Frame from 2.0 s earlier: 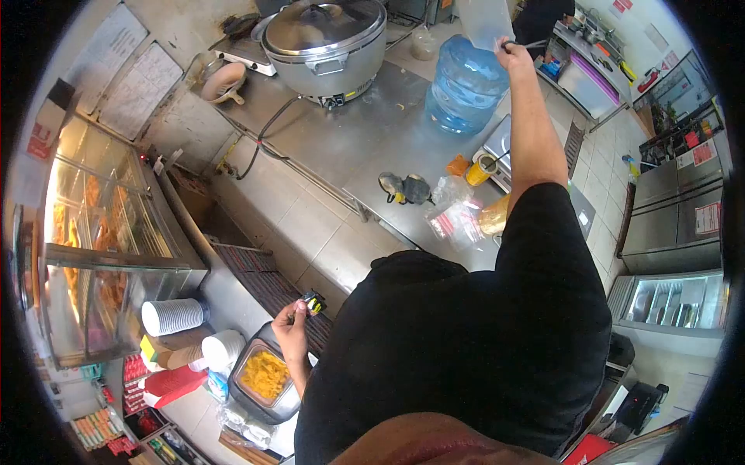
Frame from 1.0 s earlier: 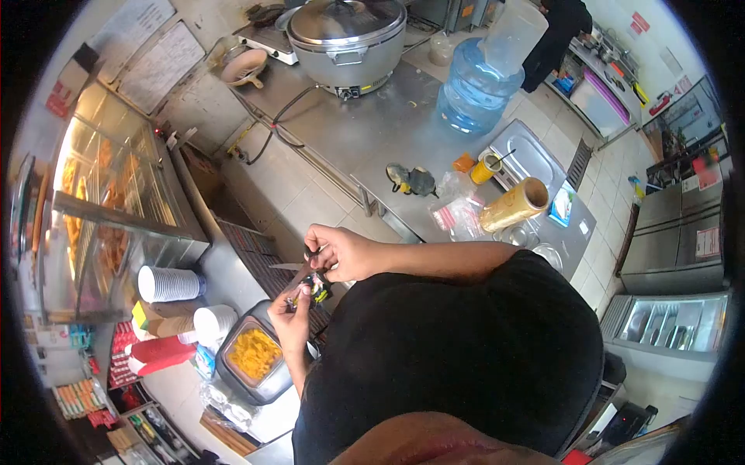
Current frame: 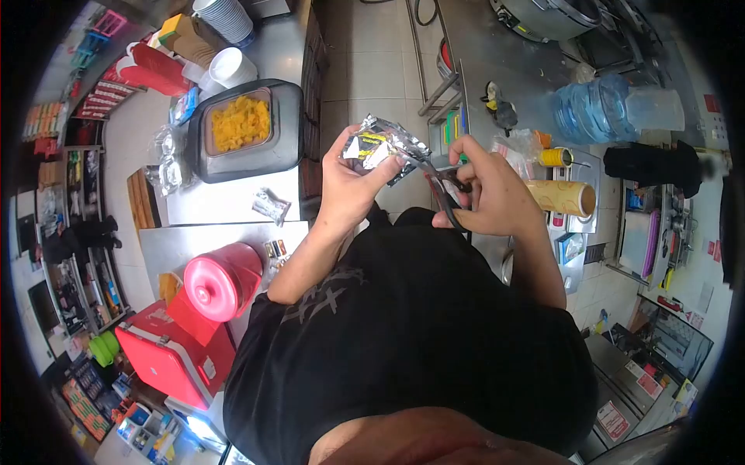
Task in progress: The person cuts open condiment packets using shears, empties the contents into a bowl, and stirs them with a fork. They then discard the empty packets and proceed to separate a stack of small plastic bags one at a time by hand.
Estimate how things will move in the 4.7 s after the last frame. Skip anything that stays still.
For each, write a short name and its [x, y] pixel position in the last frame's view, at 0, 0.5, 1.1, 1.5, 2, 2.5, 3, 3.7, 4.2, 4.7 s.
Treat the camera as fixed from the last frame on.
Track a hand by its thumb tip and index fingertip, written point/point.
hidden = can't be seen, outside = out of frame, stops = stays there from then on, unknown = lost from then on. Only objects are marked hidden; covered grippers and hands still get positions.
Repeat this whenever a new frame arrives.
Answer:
black-handled scissors: [433, 174] [508, 266] [526, 318] [473, 331] [333, 357] [309, 333] [279, 235] [274, 227] [290, 244] [290, 244]
silver, black and yellow seasoning packet: [380, 148] [498, 250] [532, 310] [457, 336] [298, 366] [278, 352] [263, 266] [284, 294] [287, 326] [291, 325]
left hand: [401, 159]/[387, 136] [510, 259]/[501, 239] [535, 323]/[534, 301] [467, 352]/[465, 326] [315, 382]/[299, 353] [297, 367]/[288, 348] [273, 266]/[272, 263] [290, 287]/[282, 283] [284, 324]/[283, 321] [290, 327]/[295, 324]
right hand: [437, 223]/[460, 168] [515, 308]/[534, 273] [528, 351]/[549, 331] [466, 368]/[492, 348] [321, 388]/[333, 370] [301, 359]/[301, 340] [274, 257]/[275, 236] [284, 242]/[282, 231] [294, 318]/[290, 309] [288, 323]/[290, 322]

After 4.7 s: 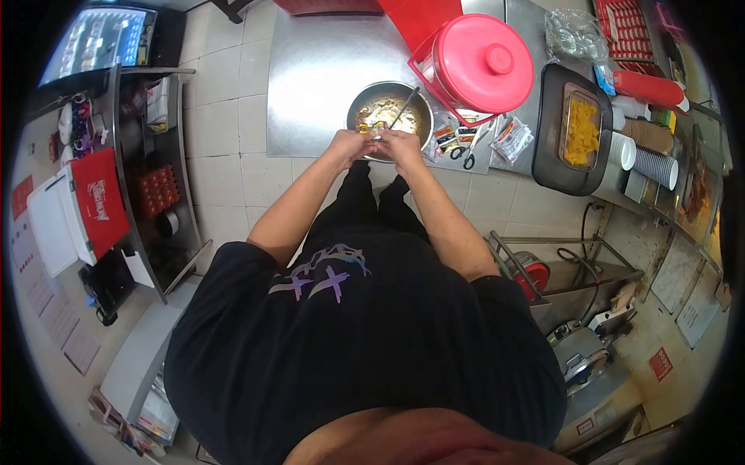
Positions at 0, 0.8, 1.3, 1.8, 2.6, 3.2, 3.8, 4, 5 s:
silver, black and yellow seasoning packet: [375, 135] [379, 129] [381, 118] [379, 116] [380, 116] [404, 127] [542, 139] [545, 137] hidden
silver and red printed wrapper: [512, 139] [512, 139] [512, 139] [512, 139] [512, 139] [512, 139] [516, 139] [514, 141] [537, 150]
left hand: [372, 133]/[374, 138] [366, 133]/[362, 134] [366, 119]/[367, 118] [364, 113]/[369, 111] [376, 116]/[378, 111] [409, 124]/[408, 117] [524, 159]/[515, 120] [518, 157]/[517, 129] [534, 158]/[549, 138]
right hand: [381, 133]/[379, 134] [391, 122]/[392, 124] [388, 112]/[397, 116] [390, 113]/[388, 110] [388, 113]/[390, 107] [408, 123]/[406, 122] [548, 141]/[545, 138] [552, 140]/[551, 136] [572, 159]/[572, 152]

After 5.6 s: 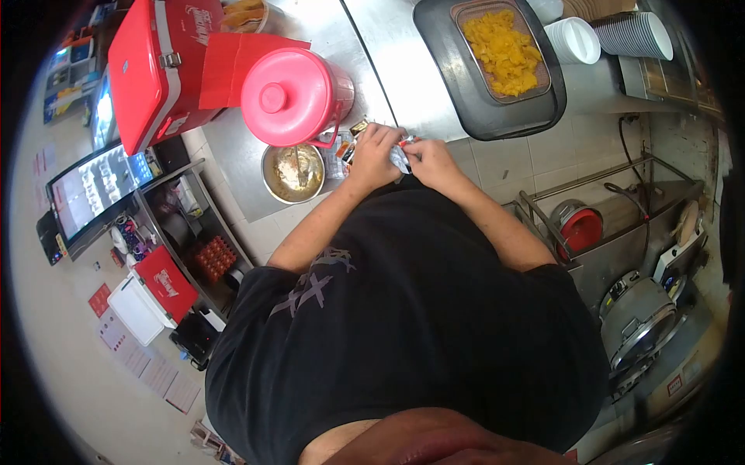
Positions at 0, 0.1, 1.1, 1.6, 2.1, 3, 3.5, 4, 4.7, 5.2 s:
silver and red printed wrapper: [402, 155] [402, 155] [402, 104] [410, 130] stops
clear sachet strip of brown and orange sauces: [346, 151] [346, 151] [355, 148] [355, 138] [371, 146] [251, 201] [222, 221] [207, 275] [188, 265] [187, 279]
left hand: [399, 156]/[403, 133] [402, 166]/[403, 139] [353, 151]/[351, 150] [359, 138]/[367, 142] [326, 172]/[334, 169] [227, 188]/[237, 179] [199, 193]/[213, 183] [180, 217]/[193, 204] [167, 258]/[173, 247] [168, 262]/[168, 258]
right hand: [405, 154]/[401, 147] [399, 160]/[396, 152] [391, 126]/[385, 107] [369, 142]/[368, 142] [376, 130]/[381, 130] [238, 184]/[245, 180] [212, 213]/[226, 209] [196, 272]/[201, 267] [174, 256]/[177, 247] [168, 271]/[170, 266]

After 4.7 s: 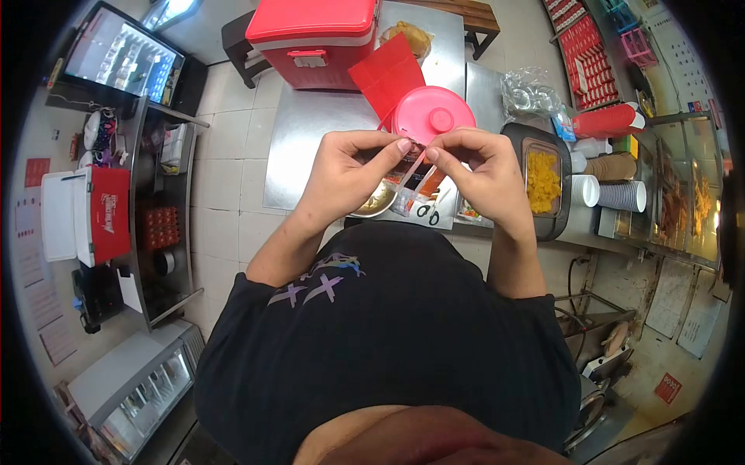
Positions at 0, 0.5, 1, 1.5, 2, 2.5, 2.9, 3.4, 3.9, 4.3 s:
black-handled scissors: [431, 209] [431, 209] [431, 209] [431, 209] [431, 209] [431, 208] [432, 209] [437, 216] [328, 184] [255, 148]
clear sachet strip of brown and orange sauces: [417, 174] [383, 188] [365, 174] [404, 199] [395, 187] [323, 146] [306, 167] [265, 162] [273, 196] [220, 207]
left hand: [404, 148]/[411, 146] [370, 152]/[375, 149] [349, 143]/[352, 137] [296, 120]/[321, 112] [392, 169]/[399, 155] [306, 131]/[312, 130] [292, 158]/[292, 152] [253, 159]/[253, 151] [265, 192]/[262, 170] [226, 213]/[221, 186]
right hand: [433, 154]/[432, 150] [391, 160]/[392, 158] [374, 150]/[374, 152] [410, 176]/[419, 175] [405, 173]/[401, 166] [416, 219]/[426, 221] [424, 210]/[432, 215] [432, 224]/[431, 223] [301, 204]/[323, 169] [229, 200]/[242, 155]

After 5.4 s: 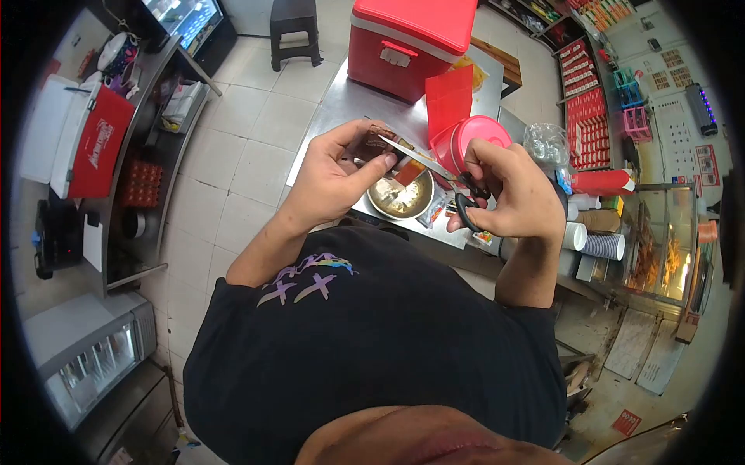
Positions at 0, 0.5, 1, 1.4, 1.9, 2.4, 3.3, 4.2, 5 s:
black-handled scissors: [442, 173] [458, 181] [482, 189] [493, 187] [495, 178] [502, 176] [469, 156] [279, 186] [281, 153]
clear sachet strip of brown and orange sauces: [393, 160] [414, 170] [446, 179] [461, 176] [467, 169] [475, 169] [447, 167] [282, 202] [245, 218]
left hand: [389, 162]/[393, 135] [387, 136]/[397, 130] [419, 140]/[430, 135] [434, 139]/[445, 133] [441, 135]/[457, 128] [452, 138]/[465, 128] [420, 142]/[432, 121] [255, 189]/[257, 177] [216, 217]/[222, 212]
right hand: [455, 223]/[489, 183] [462, 235]/[503, 195] [481, 241]/[525, 207] [489, 236]/[535, 208] [492, 224]/[538, 204] [500, 220]/[543, 194] [484, 197]/[521, 161] [314, 223]/[328, 160] [293, 186]/[315, 149]

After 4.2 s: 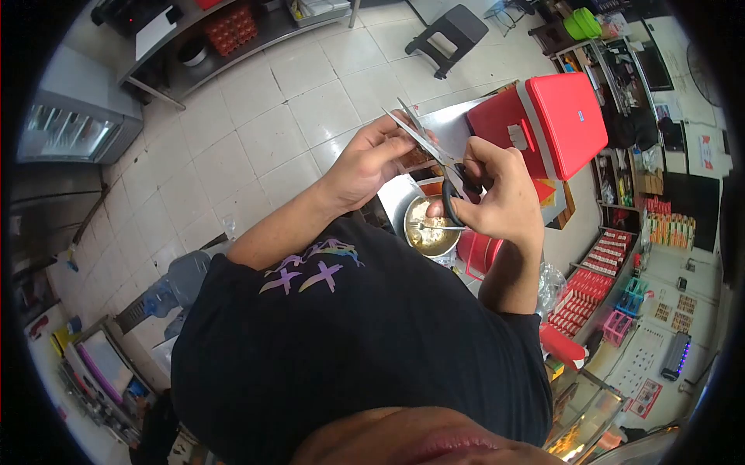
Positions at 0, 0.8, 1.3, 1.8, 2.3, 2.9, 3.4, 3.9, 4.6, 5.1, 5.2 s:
black-handled scissors: [440, 160] [449, 137] [426, 296] [451, 279] stops
clear sachet strip of brown and orange sauces: [419, 170] [372, 148] [398, 162] [442, 209] [436, 221] [431, 214] stops
left hand: [408, 139]/[421, 134] [349, 122]/[358, 124] [381, 135]/[390, 137] [442, 187]/[443, 190] [432, 208]/[432, 206] [428, 216]/[424, 219] stops
right hand: [432, 210]/[488, 182] [431, 166]/[472, 161] [422, 294]/[428, 295] [428, 272]/[432, 272] [436, 232]/[435, 230] [430, 221]/[430, 219] [434, 222]/[431, 223] [434, 220]/[428, 216] [435, 220]/[434, 221] [430, 220]/[422, 222] [430, 219]/[425, 222]

